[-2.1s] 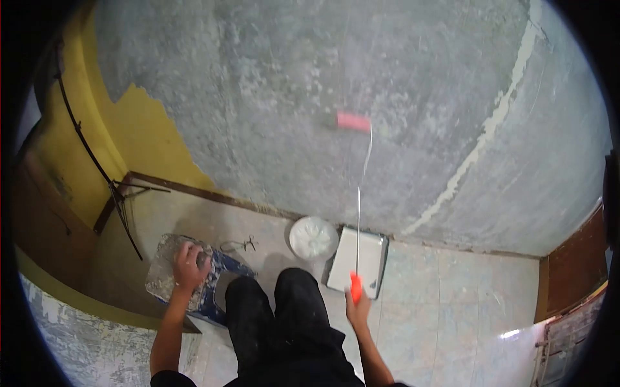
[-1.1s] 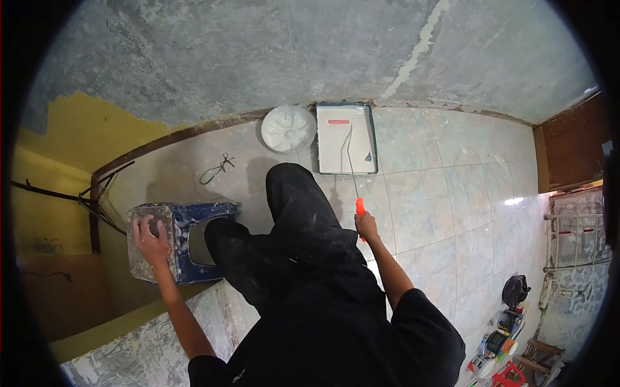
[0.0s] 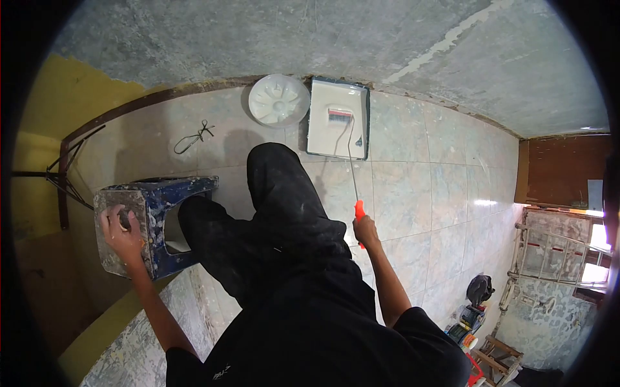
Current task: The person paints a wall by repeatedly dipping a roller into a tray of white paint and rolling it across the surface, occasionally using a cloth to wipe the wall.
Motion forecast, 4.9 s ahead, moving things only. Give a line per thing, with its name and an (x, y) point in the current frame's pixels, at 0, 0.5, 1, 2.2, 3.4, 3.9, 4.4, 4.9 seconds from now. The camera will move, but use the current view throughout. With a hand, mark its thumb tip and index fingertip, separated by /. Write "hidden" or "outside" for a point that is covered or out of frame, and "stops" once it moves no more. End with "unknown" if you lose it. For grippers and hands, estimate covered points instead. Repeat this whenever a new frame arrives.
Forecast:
paint roller with orange handle: (353, 174) (349, 156) (344, 168) (356, 170) (365, 164) (314, 146) (309, 150) (309, 141)
right hand: (355, 219)/(361, 224) (352, 194)/(355, 199) (341, 212)/(343, 216) (358, 223)/(363, 233) (364, 218)/(369, 225) (336, 202)/(346, 206) (330, 205)/(341, 205) (335, 211)/(344, 218)

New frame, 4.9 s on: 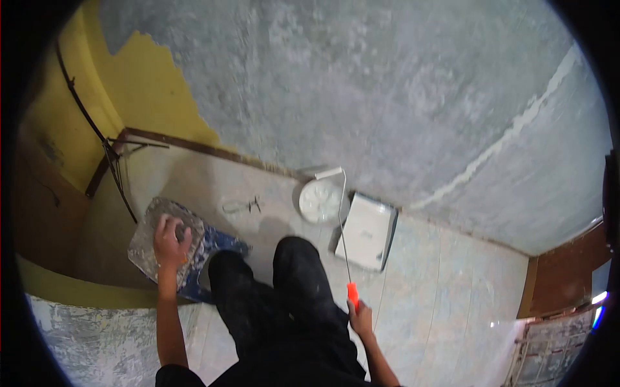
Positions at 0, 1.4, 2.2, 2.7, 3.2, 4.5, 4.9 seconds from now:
paint roller with orange handle: (344, 242) hidden outside hidden hidden hidden hidden
left hand: (187, 230)/(179, 224) (181, 237)/(169, 234) (183, 233)/(172, 227) (178, 231)/(169, 229) (125, 360)/(125, 356) unknown

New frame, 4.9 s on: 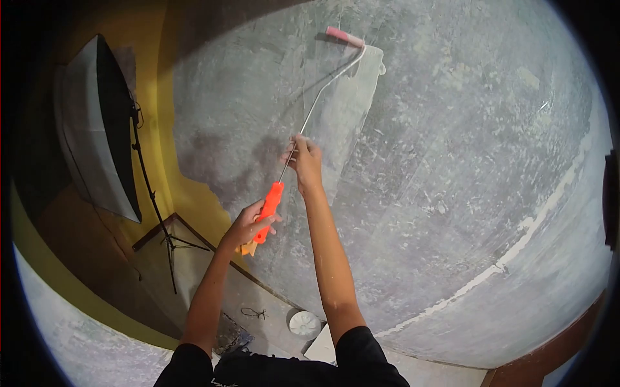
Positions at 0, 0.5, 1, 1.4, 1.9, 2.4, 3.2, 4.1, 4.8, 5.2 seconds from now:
paint roller with orange handle: (298, 138) (277, 238) (311, 174) (288, 298) (285, 255) (270, 279) (274, 247) (274, 94) (275, 152) (301, 180)
left hand: (274, 214)/(275, 214) (246, 291)/(241, 301) (266, 247)/(256, 260) (251, 331)/(244, 339) (241, 306)/(236, 308) (233, 316)/(228, 320) (237, 302)/(232, 309) (245, 165)/(240, 183) (236, 228)/(231, 240) (268, 253)/(262, 263)
right hand: (302, 135)/(291, 141) (268, 252)/(262, 258) (297, 187)/(290, 198) (279, 299)/(274, 306) (274, 257)/(267, 262) (264, 284)/(261, 288) (266, 252)/(262, 259) (279, 95)/(279, 104) (268, 163)/(265, 173) (293, 190)/(290, 199)

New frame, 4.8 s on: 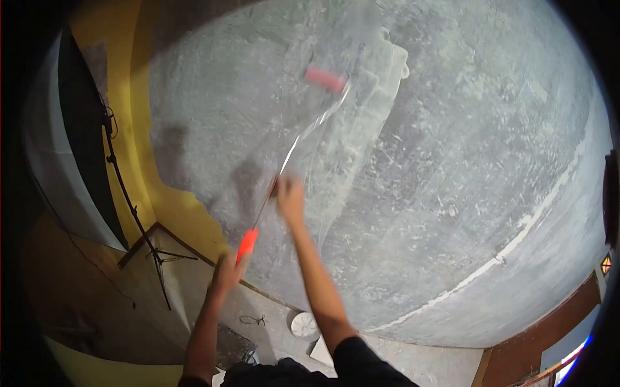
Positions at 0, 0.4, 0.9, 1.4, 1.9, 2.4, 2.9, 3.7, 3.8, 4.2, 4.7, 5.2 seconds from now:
paint roller with orange handle: (286, 163) (313, 191) (365, 131) (276, 296) (292, 104) (250, 259) (287, 190) (296, 235) (286, 279) (278, 306) (289, 305) (301, 293)
left hand: (247, 254)/(241, 266) (284, 275)/(275, 284) (320, 228)/(311, 236) (246, 343)/(237, 348) (261, 192)/(253, 208) (242, 319)/(241, 334) (263, 269)/(256, 279) (273, 294)/(265, 299) (266, 330)/(260, 337) (270, 354)/(268, 359) (278, 346)/(278, 351) (282, 330)/(279, 334)
right hand: (280, 177)/(276, 189) (309, 205)/(304, 214) (360, 139)/(352, 152) (266, 300)/(262, 306) (290, 105)/(282, 120) (247, 264)/(244, 272) (279, 202)/(276, 214) (294, 237)/(288, 246) (282, 283)/(277, 290) (278, 309)/(274, 316) (288, 310)/(286, 316) (298, 297)/(295, 301)

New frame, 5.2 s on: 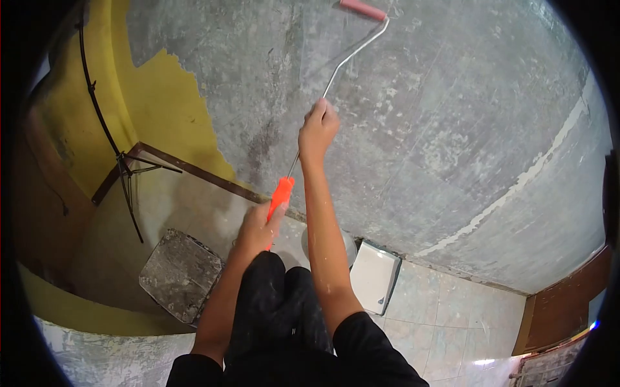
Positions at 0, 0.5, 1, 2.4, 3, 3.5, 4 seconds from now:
paint roller with orange handle: (323, 100) (328, 145) (353, 165) (273, 161) outside (262, 190) outside
left hand: (282, 212)/(277, 228) (301, 247)/(297, 259) (332, 263)/(328, 271) (248, 244)/(246, 256) outside/(252, 22) (265, 260)/(263, 263) outside/(317, 0)
right hand: (317, 112)/(310, 130) (325, 156)/(319, 171) (350, 175)/(344, 190) (268, 170)/(263, 184) outside (262, 194)/(261, 205) outside

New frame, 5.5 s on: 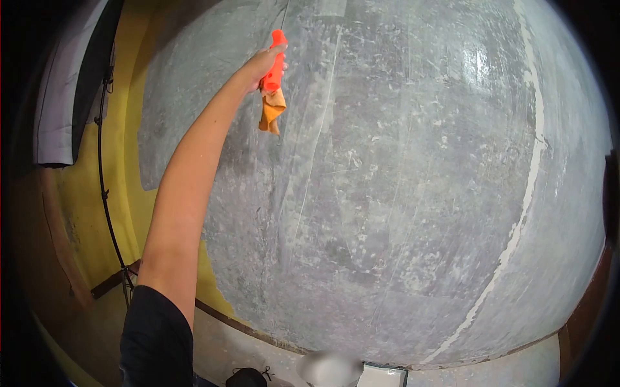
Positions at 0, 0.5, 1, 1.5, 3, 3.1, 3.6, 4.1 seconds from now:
paint roller with orange handle: (285, 15) (308, 45) (273, 277) (283, 106) (313, 118) (309, 175) (296, 166) (306, 247)
orange cloth: (271, 111) (283, 156) (277, 204) (272, 264) (291, 230) (289, 239) (276, 282) (287, 367)
left hand: (287, 45)/(284, 59) (311, 88)/(303, 99) (266, 346)/(263, 345) (282, 189)/(284, 199) (308, 190)/(307, 198) (298, 257)/(297, 261) (289, 242)/(289, 248) (295, 323)/(296, 320)
right hand: (292, 382)/(285, 386) (292, 386)/outside outside (280, 138)/(279, 147) (310, 142)/(302, 161) (303, 211)/(296, 227) (292, 196)/(287, 217) (297, 286)/(292, 300)

